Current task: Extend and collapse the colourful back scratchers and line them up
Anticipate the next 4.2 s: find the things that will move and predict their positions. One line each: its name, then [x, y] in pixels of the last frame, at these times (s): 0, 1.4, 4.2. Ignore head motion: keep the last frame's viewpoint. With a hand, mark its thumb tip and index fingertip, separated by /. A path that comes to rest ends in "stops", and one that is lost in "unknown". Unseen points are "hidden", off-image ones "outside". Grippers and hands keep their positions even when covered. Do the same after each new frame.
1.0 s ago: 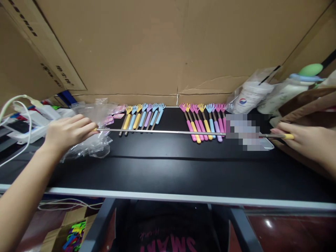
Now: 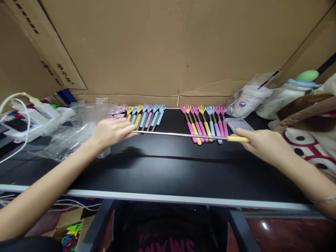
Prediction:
yellow telescopic back scratcher: [187, 136] [189, 134] [190, 127]
left hand: [135, 131]/[128, 132] [115, 131]/[107, 131] [103, 122]/[99, 120]
right hand: [242, 141]/[239, 138] [267, 139]/[271, 141] [278, 135]/[283, 136]

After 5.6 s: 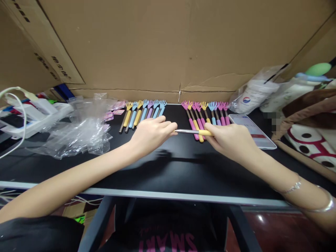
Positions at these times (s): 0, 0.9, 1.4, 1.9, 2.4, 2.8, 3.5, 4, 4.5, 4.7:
yellow telescopic back scratcher: [193, 132] [194, 122] [193, 124] [197, 132] [195, 135] [192, 123] [191, 123] [195, 131] [195, 127] [194, 123]
left hand: [176, 132]/[167, 133] [99, 114]/[92, 117] [96, 117]/[91, 123] [165, 130]/[157, 131] [177, 135]/[167, 136] [133, 119]/[126, 122] [100, 115]/[98, 120] [176, 129]/[167, 131] [145, 123]/[135, 124] [108, 116]/[99, 119]
right hand: [203, 135]/[207, 134] [288, 134]/[296, 136] [282, 140]/[288, 133] [224, 136]/[227, 135] [206, 138]/[208, 137] [248, 133]/[256, 133] [275, 134]/[278, 134] [204, 133]/[209, 133] [243, 129]/[255, 132] [279, 130]/[289, 133]

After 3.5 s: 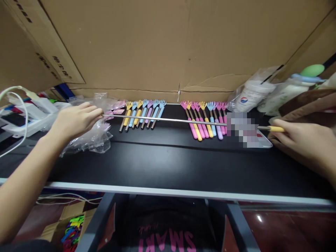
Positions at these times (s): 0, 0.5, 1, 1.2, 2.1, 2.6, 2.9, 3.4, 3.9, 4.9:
yellow telescopic back scratcher: [190, 122] [194, 130] [194, 125] [193, 122] [192, 124] [193, 136] [193, 138] [187, 135] [186, 144] [187, 148]
left hand: [101, 114]/[99, 118] [175, 128]/[167, 130] [145, 122]/[136, 123] [109, 115]/[100, 118] [131, 120]/[123, 122] [175, 136]/[165, 137] [178, 138]/[168, 139] [169, 134]/[166, 133] [169, 140]/[168, 138] [175, 147]/[181, 137]
right hand: [271, 133]/[274, 133] [203, 131]/[207, 132] [240, 128]/[252, 131] [275, 129]/[284, 132] [249, 131]/[258, 133] [206, 136]/[208, 136] [203, 137]/[208, 137] [203, 141]/[200, 136] [200, 148]/[198, 144] [192, 162]/[189, 155]

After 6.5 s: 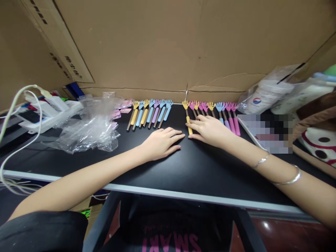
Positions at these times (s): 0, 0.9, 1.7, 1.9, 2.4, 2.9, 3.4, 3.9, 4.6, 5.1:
blue-claw metal back scratcher: [164, 114] [164, 114] [166, 114] [166, 115] [169, 120] [186, 139] [186, 140] [173, 148] [171, 144] [166, 136]
light blue handle sleeve: [167, 113] [167, 113] [167, 113] [167, 113] [167, 113] [185, 115] [187, 126] [187, 134] [202, 146] [221, 121]
left hand: [181, 147]/[185, 135] [179, 144]/[184, 132] [167, 131]/[169, 121] [169, 132]/[170, 122] [174, 137]/[178, 128] [187, 159]/[198, 154] [184, 151]/[192, 150] [185, 157]/[186, 152] [180, 148]/[178, 145] [175, 138]/[174, 136]
right hand: [188, 135]/[187, 124] [189, 134]/[188, 122] [190, 133]/[190, 129] [190, 133]/[190, 130] [190, 133]/[189, 129] [187, 133]/[183, 123] [188, 135]/[187, 135] [195, 138]/[194, 134] [209, 147]/[209, 145] [216, 133]/[217, 133]

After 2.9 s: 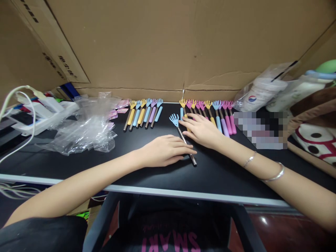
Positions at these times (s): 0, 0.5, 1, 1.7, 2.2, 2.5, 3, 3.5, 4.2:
blue-claw metal back scratcher: [183, 138] [183, 139] [171, 146] [168, 143] [164, 134] [160, 135] [161, 137] [159, 130] [158, 126]
light blue handle sleeve: [182, 113] [183, 124] [183, 132] [196, 144] [214, 124] [214, 121] [215, 122] [214, 123] [206, 128]
left hand: [184, 157]/[195, 152] [181, 149]/[189, 148] [183, 155]/[183, 150] [177, 147]/[175, 143] [172, 137]/[171, 135] [172, 139]/[174, 137] [172, 141]/[175, 140] [170, 134]/[174, 132] [168, 128]/[174, 124]
right hand: [184, 131]/[180, 122] [184, 134]/[184, 134] [193, 136]/[191, 133] [206, 145]/[206, 143] [213, 131]/[214, 131] [217, 128]/[210, 125] [220, 127]/[212, 121] [213, 128]/[214, 126] [206, 132]/[208, 132]

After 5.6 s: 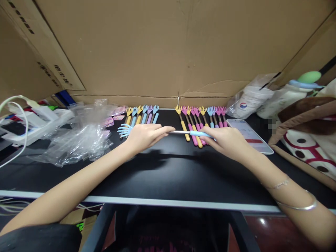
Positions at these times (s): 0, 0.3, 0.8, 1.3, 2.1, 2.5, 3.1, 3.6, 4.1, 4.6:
blue-claw metal back scratcher: [155, 132] [155, 135] [156, 136] [157, 137] [167, 133] [167, 133] [167, 135] [169, 139] [169, 138] [166, 139]
light blue handle sleeve: [200, 134] [198, 139] [198, 139] [198, 140] [207, 133] [206, 135] [203, 140] [204, 137] [203, 135] [200, 143]
left hand: [166, 133]/[171, 129] [165, 137]/[170, 133] [165, 139]/[171, 135] [166, 140]/[172, 136] [160, 135]/[157, 132] [158, 134]/[154, 133] [159, 135]/[155, 133] [165, 141]/[163, 143] [165, 140]/[165, 138] [163, 139]/[162, 136]
right hand: [201, 137]/[203, 138] [197, 142]/[199, 140] [198, 142]/[198, 140] [197, 143]/[197, 142] [205, 137]/[206, 137] [203, 138]/[203, 140] [201, 141]/[201, 147] [202, 139]/[202, 138] [201, 138]/[199, 134] [196, 146]/[195, 150]

